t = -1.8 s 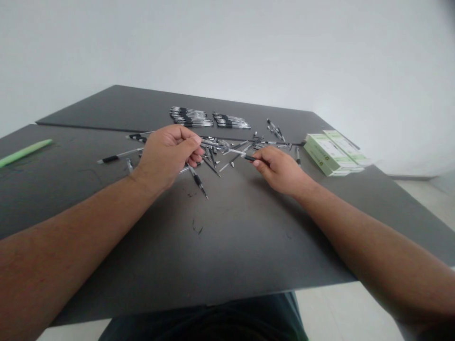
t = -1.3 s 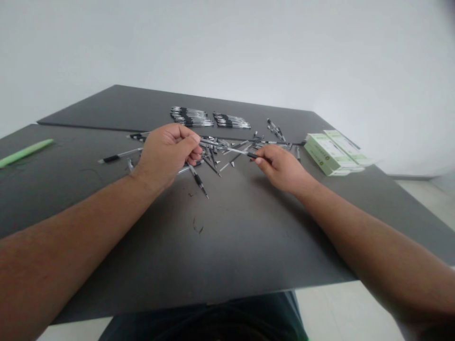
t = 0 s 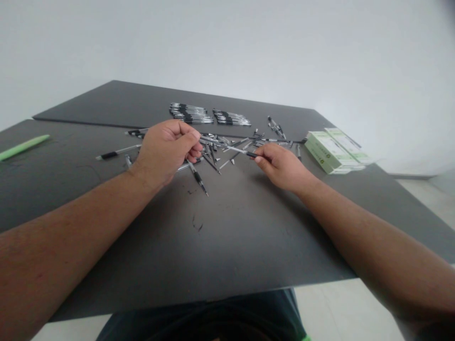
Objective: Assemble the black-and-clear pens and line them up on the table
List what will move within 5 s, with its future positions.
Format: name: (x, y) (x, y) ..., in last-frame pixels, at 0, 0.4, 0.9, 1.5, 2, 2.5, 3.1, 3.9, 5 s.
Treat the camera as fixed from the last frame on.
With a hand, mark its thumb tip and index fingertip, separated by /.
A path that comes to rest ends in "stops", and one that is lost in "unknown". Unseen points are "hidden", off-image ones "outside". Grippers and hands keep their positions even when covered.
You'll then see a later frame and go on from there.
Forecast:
clear pen barrel with black grip: (250, 153) (251, 154) (251, 154) (251, 154) (243, 163) (239, 169) (244, 162) stops
thin ink refill: (210, 140) (211, 141) (211, 140) (213, 141) (227, 161) hidden hidden hidden hidden
left hand: (201, 137)/(196, 140) (201, 136)/(197, 140) (201, 134)/(196, 140) (202, 136)/(198, 142) (220, 162)/(222, 161) (222, 171)/(224, 169) (217, 165)/(223, 158) (217, 174)/(222, 170) (215, 158)/(216, 159)
right hand: (255, 159)/(255, 163) (255, 159)/(254, 163) (254, 159)/(255, 163) (255, 159)/(254, 163) (249, 168)/(246, 168) (246, 173)/(245, 173) (251, 168)/(247, 169) (252, 167)/(248, 166) (250, 170)/(247, 170)

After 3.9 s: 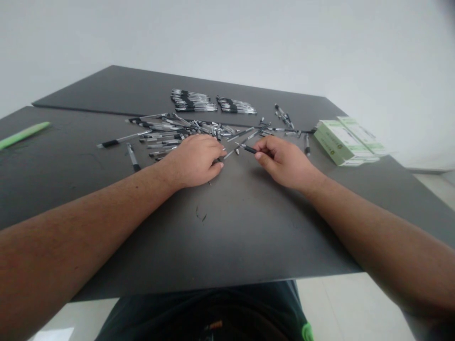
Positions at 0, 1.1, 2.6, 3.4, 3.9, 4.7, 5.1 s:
clear pen barrel with black grip: (250, 150) (249, 153) (248, 154) (248, 155) (245, 159) (245, 158) (242, 161)
small silver pen tip: hidden hidden (227, 146) (231, 151) (234, 156) (235, 155) (234, 159)
left hand: (221, 164)/(226, 160) (219, 147)/(219, 148) (223, 148)/(224, 145) (230, 153)/(227, 151) (230, 158)/(229, 157) (233, 161)/(234, 154) (230, 160)/(231, 162)
right hand: (257, 157)/(254, 156) (256, 160)/(252, 160) (256, 161)/(252, 161) (255, 161)/(251, 161) (253, 163)/(249, 164) (253, 164)/(249, 163) (250, 164)/(247, 169)

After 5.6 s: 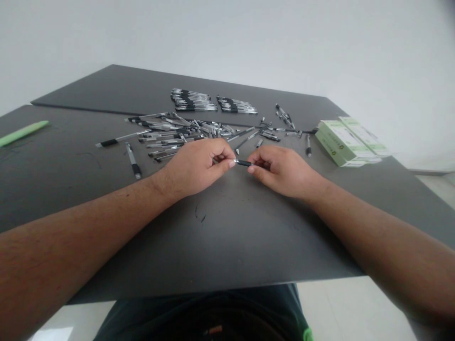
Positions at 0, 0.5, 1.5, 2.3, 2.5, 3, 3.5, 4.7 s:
clear pen barrel with black grip: (244, 163) (244, 164) (245, 167) (255, 151) (253, 152) (251, 154) stops
small silver pen tip: (235, 161) (234, 162) (235, 165) (244, 145) (242, 148) (240, 150) stops
left hand: (231, 162)/(231, 163) (229, 164)/(232, 162) (232, 166)/(233, 168) (198, 137)/(203, 133) (208, 149)/(212, 137) (215, 154)/(216, 146) (215, 152)/(216, 145) unknown
right hand: (250, 169)/(249, 169) (249, 168)/(248, 171) (250, 172)/(251, 173) (259, 157)/(258, 158) (258, 159)/(257, 160) (256, 161)/(256, 162) stops

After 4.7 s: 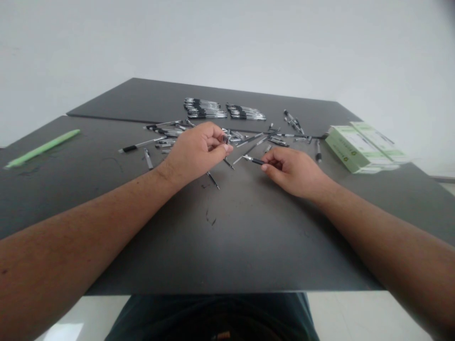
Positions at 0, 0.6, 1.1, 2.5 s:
clear pen barrel with black grip: (257, 162) (258, 161) (257, 162) (254, 151)
clear pen cap with black clip: hidden (233, 146) (242, 156) (234, 143)

